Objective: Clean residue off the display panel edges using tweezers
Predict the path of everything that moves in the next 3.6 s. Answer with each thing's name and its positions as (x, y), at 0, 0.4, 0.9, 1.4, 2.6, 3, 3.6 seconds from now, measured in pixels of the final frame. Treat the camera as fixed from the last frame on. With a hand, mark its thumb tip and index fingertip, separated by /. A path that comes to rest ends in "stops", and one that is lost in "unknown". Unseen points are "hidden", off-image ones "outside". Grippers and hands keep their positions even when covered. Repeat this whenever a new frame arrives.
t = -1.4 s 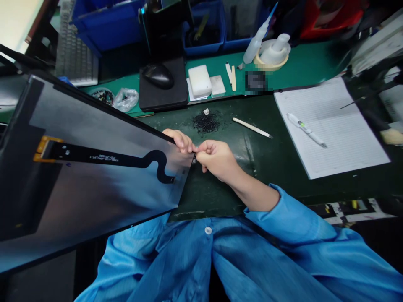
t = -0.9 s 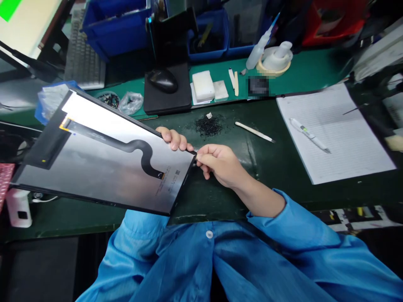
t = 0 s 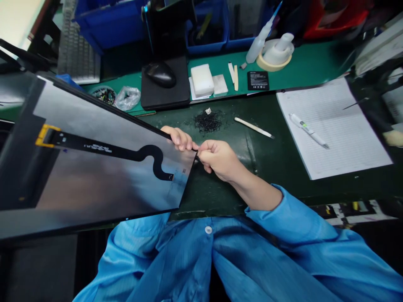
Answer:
display panel with silver back and black flex cable: (96, 161) (113, 154) (129, 153) (132, 148) (145, 150) (150, 148) (150, 144)
left hand: (172, 136)/(172, 145) (152, 136)/(164, 137) (137, 141)/(165, 138) (131, 134)/(165, 128) (170, 131)/(185, 134) (169, 125)/(186, 135) (172, 129)/(187, 136)
right hand: (200, 158)/(201, 156) (198, 157)/(199, 156) (196, 151)/(192, 152) (189, 169)/(191, 166) (191, 170)/(193, 171) (193, 171)/(195, 171) (193, 172)/(197, 173)

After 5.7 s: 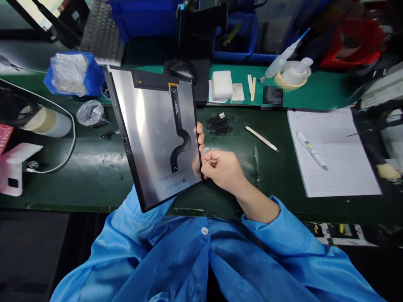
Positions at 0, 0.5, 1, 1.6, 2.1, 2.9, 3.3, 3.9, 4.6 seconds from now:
display panel with silver back and black flex cable: (157, 136) (157, 136) (152, 137) (154, 133) (172, 135) (159, 138) (158, 137) (162, 134) (167, 134)

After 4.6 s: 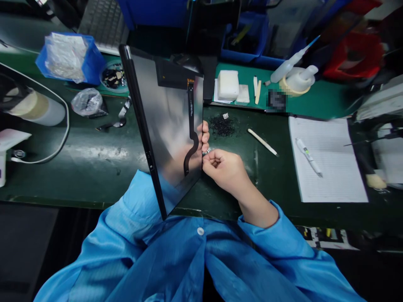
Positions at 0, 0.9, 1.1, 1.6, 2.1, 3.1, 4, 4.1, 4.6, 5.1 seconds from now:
display panel with silver back and black flex cable: (170, 130) (159, 130) (159, 130) (160, 131) (165, 132) (160, 133) (159, 139) (159, 139) (155, 134) (154, 134)
metal tweezers: hidden hidden hidden hidden hidden (225, 178) (225, 178) (225, 178) (216, 158) (211, 155)
left hand: (199, 127)/(205, 130) (177, 120)/(200, 127) (172, 117)/(200, 126) (186, 119)/(198, 125) (180, 120)/(199, 125) (181, 117)/(197, 125) (182, 116)/(196, 124) (183, 114)/(196, 124) (177, 109)/(189, 115) (179, 114)/(189, 121)
right hand: (206, 165)/(204, 165) (207, 162)/(208, 164) (208, 163)/(209, 165) (202, 157)/(202, 157) (203, 159)/(205, 164) (208, 154)/(208, 160) (209, 155)/(211, 158) (211, 153)/(213, 157) (213, 158)/(216, 159) (212, 158)/(200, 148)

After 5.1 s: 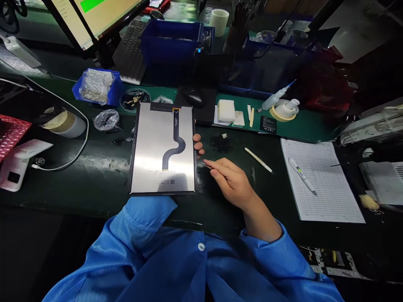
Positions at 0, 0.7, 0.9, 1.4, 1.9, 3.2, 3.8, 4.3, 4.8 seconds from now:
display panel with silver back and black flex cable: (164, 148) (167, 147) (167, 147) (169, 146) (169, 144) (169, 141) stops
left hand: (186, 133)/(194, 139) (191, 134)/(196, 141) (192, 133)/(197, 142) (191, 135)/(199, 144) (193, 136)/(200, 144) (196, 138)/(200, 144) (196, 139)/(201, 146) (197, 142)/(201, 146) (194, 139)/(200, 144)
right hand: (213, 172)/(203, 162) (209, 174)/(201, 171) (209, 175)/(200, 171) (209, 176)/(202, 172) (207, 178)/(201, 174) (209, 177)/(205, 174) (210, 175)/(205, 173) (208, 179)/(207, 174) (211, 175)/(206, 174)

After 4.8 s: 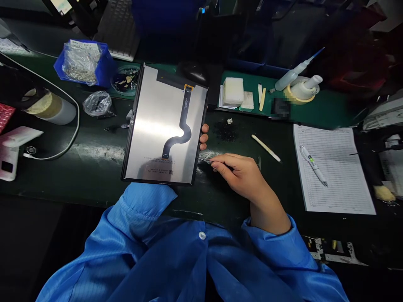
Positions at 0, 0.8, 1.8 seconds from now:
left hand: (195, 124)/(201, 130) (193, 123)/(203, 132) (194, 133)/(200, 132)

